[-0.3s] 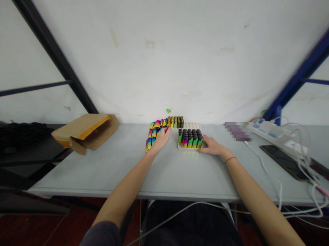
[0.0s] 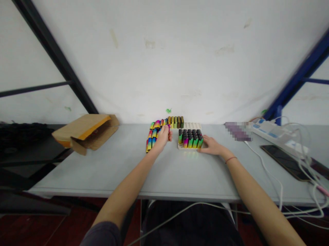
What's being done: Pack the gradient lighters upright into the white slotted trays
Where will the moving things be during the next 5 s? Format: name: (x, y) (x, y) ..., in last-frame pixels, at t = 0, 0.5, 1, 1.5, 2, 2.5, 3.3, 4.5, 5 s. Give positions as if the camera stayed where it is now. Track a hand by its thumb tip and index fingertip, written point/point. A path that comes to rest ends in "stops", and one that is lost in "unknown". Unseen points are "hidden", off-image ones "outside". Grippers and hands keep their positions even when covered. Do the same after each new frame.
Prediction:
magenta gradient lighter: (169, 131) (164, 133) (163, 133) (174, 135) (177, 137) (179, 140) stops
magenta gradient lighter: hidden hidden hidden hidden hidden hidden (158, 144) (170, 141) (173, 134)
left hand: (169, 121)/(171, 129) (161, 124)/(164, 133) (160, 123)/(164, 133) (176, 127)/(175, 135) (179, 137)/(180, 135) (180, 140)/(180, 137) (156, 141)/(151, 143) (170, 146)/(167, 147) (175, 128)/(174, 132)

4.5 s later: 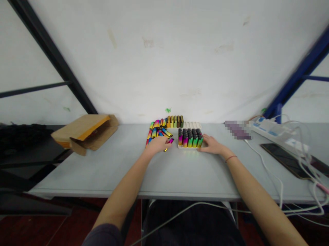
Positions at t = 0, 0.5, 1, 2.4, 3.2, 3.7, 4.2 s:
magenta gradient lighter: (170, 141) (172, 133) (165, 134) (165, 127) (180, 139) stops
left hand: (169, 145)/(167, 147) (174, 128)/(174, 132) (163, 124)/(165, 135) (168, 124)/(169, 127) (181, 141)/(181, 137) (180, 142)/(181, 140) (180, 138)/(180, 134)

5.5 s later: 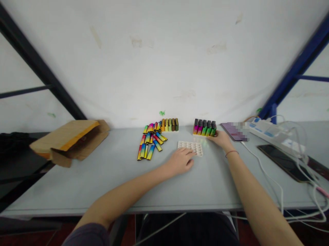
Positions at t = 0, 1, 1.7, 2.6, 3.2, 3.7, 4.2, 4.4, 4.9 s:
white slotted tray: (205, 135) (188, 130) stops
magenta gradient lighter: (195, 130) (181, 126) stops
blue gradient lighter: (157, 145) (157, 145) (158, 148) (162, 130) (158, 139) (159, 140) (162, 138) (168, 136) (191, 140)
left hand: (192, 161)/(196, 155) (185, 154)/(188, 153) (161, 144)/(155, 145) (167, 132)/(167, 134) (155, 128)/(159, 141) (157, 129)/(160, 141) (163, 130)/(164, 136) (171, 134)/(171, 134) (192, 138)/(193, 135)
right hand: (207, 137)/(208, 134) (192, 146)/(193, 133) (193, 157)/(192, 141) (193, 157)/(191, 141) unknown

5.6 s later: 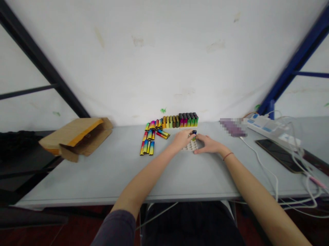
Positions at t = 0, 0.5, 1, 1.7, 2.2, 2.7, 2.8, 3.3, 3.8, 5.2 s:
blue gradient lighter: (152, 148) (151, 150) (163, 143) (169, 140) (164, 138) (162, 139) (161, 139) (162, 138) (191, 135) (194, 137)
left hand: (195, 135)/(193, 135) (158, 138)/(156, 139) (165, 144)/(163, 145) (175, 133)/(172, 136) (163, 129)/(167, 140) (160, 132)/(162, 141) (159, 132)/(163, 141) (160, 130)/(164, 138) (193, 136)/(194, 133) (192, 138)/(195, 132)

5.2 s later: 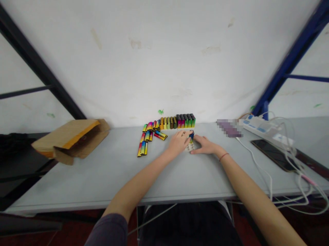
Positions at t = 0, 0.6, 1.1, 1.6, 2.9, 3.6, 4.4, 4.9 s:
blue gradient lighter: (161, 134) (162, 135) (159, 128) (165, 135) (164, 135) (190, 140) stops
left hand: (190, 139)/(192, 133) (164, 136)/(162, 137) (159, 133)/(160, 125) (163, 129)/(167, 137) (163, 128)/(166, 134) (191, 142)/(194, 137) (179, 136)/(180, 131) (167, 137)/(166, 138)

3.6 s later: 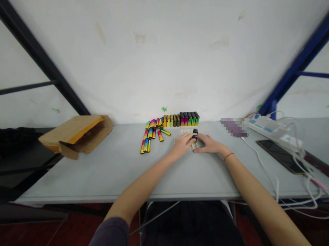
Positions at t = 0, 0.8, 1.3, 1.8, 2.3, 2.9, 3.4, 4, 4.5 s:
green gradient lighter: (166, 133) (166, 133) (166, 132) (168, 128) (170, 135) (168, 133) (167, 134) (184, 134) (195, 141)
left hand: (195, 140)/(198, 136) (182, 134)/(184, 129) (170, 135)/(169, 136) (170, 132)/(169, 130) (171, 127)/(172, 133) (166, 128)/(168, 135) (166, 127)/(167, 135) (187, 134)/(185, 133) (195, 140)/(197, 137)

